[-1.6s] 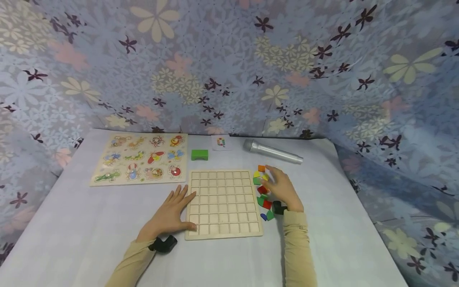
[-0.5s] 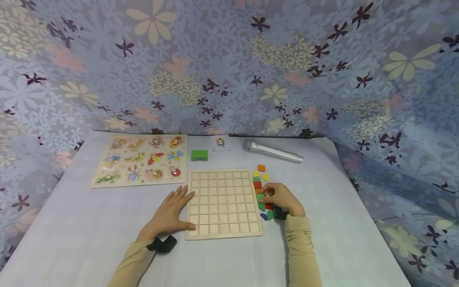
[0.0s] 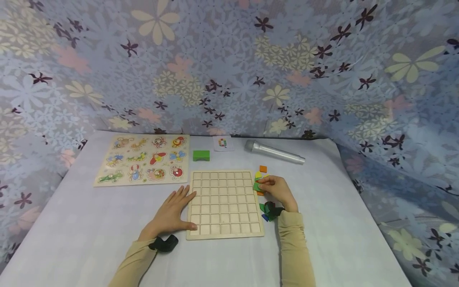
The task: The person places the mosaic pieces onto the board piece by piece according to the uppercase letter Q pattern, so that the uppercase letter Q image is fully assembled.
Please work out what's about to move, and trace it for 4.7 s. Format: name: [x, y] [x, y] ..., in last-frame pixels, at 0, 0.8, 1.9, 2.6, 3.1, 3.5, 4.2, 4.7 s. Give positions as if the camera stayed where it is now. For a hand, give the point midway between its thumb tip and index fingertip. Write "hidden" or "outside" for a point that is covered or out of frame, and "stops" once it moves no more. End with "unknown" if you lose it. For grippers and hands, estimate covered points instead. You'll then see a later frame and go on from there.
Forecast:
green square tile: [257, 187] [231, 191] stops
green square tile: [257, 179] [257, 179] [258, 182] [257, 180] [233, 197] stops
right hand: [263, 184] [236, 186] [264, 180] [262, 179] [239, 193] [240, 190] [280, 196] [279, 207]

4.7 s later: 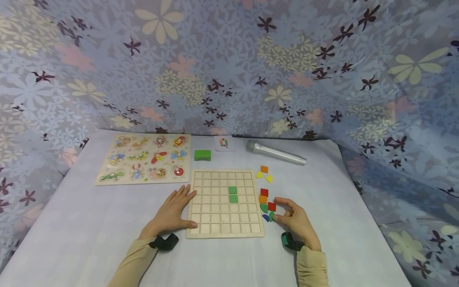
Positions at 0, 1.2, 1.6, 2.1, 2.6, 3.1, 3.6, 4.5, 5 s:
red square tile: [272, 206] [271, 206] [271, 205] [268, 203] [247, 197] [224, 208] stops
red square tile: [264, 192] [264, 192] [264, 192] [264, 192] [264, 192] [264, 192] [264, 192] [264, 191] [242, 176]
right hand: [280, 208] [281, 205] [274, 203] [275, 200] [255, 195] [231, 205] [261, 186] [269, 188] [249, 173]

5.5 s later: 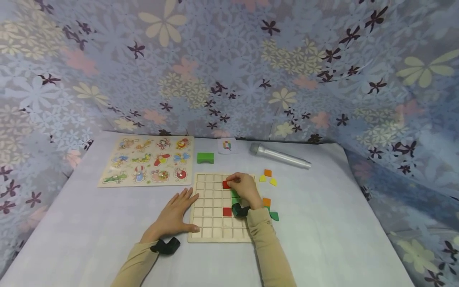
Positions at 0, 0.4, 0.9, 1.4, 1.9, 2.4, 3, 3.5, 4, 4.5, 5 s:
yellow quarter-circle tile: [273, 183] [273, 183] [273, 183] [273, 182] [257, 180] [234, 185] stops
yellow quarter-circle tile: [263, 179] [263, 179] [263, 179] [263, 179] [263, 179] [263, 179] [263, 180] [264, 180] [265, 183] [239, 181] [218, 185]
right hand: [233, 181] [248, 174] [282, 178] [278, 180] [264, 179] [242, 183] [247, 179] [270, 177] [267, 182] [246, 177] [225, 182]

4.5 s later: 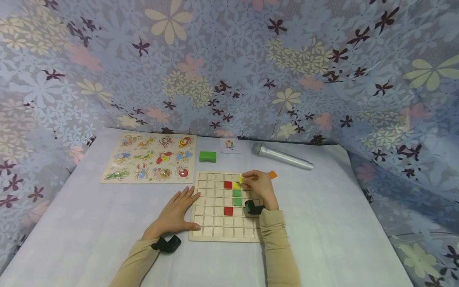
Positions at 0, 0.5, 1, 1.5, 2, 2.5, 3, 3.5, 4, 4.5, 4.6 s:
yellow quarter-circle tile: [241, 180] [220, 184] stops
orange square tile: [273, 175] [273, 175] [273, 175] [272, 175] [271, 175] [268, 179] [267, 182] [248, 178] [223, 189] [219, 192] [220, 192]
right hand: [248, 177] [227, 181] [223, 183] [261, 167] [275, 171] [268, 176] [266, 182] [253, 176] [229, 186] [224, 190] [224, 190]

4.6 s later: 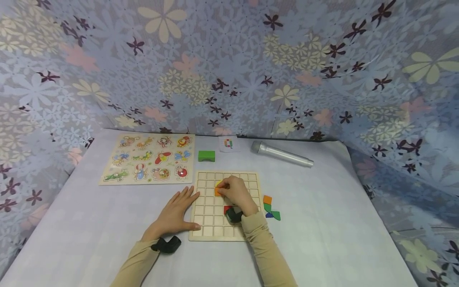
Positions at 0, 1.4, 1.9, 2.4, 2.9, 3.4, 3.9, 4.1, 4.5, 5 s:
orange square tile: [268, 199] [268, 200] [268, 198] [257, 191] [223, 200] [218, 200] stops
right hand: [223, 189] [273, 193] [272, 196] [263, 188] [230, 195] [224, 199] [266, 185] [282, 196] [278, 205] [273, 205]

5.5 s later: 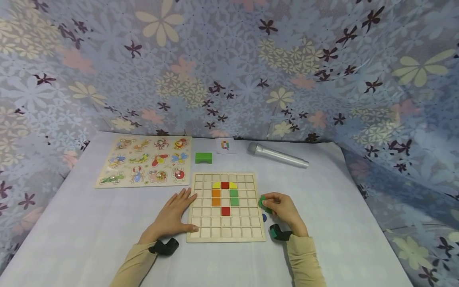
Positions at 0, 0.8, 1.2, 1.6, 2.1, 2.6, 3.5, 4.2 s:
green quarter-circle tile: [263, 198] [218, 210] stops
green quarter-circle tile: [262, 205] [262, 205] [262, 205] [262, 205] [262, 205] [272, 206] [267, 200] [269, 197]
right hand: [267, 199] [225, 207] [223, 207] [223, 205] [275, 196] [275, 204] [269, 202] [270, 199]

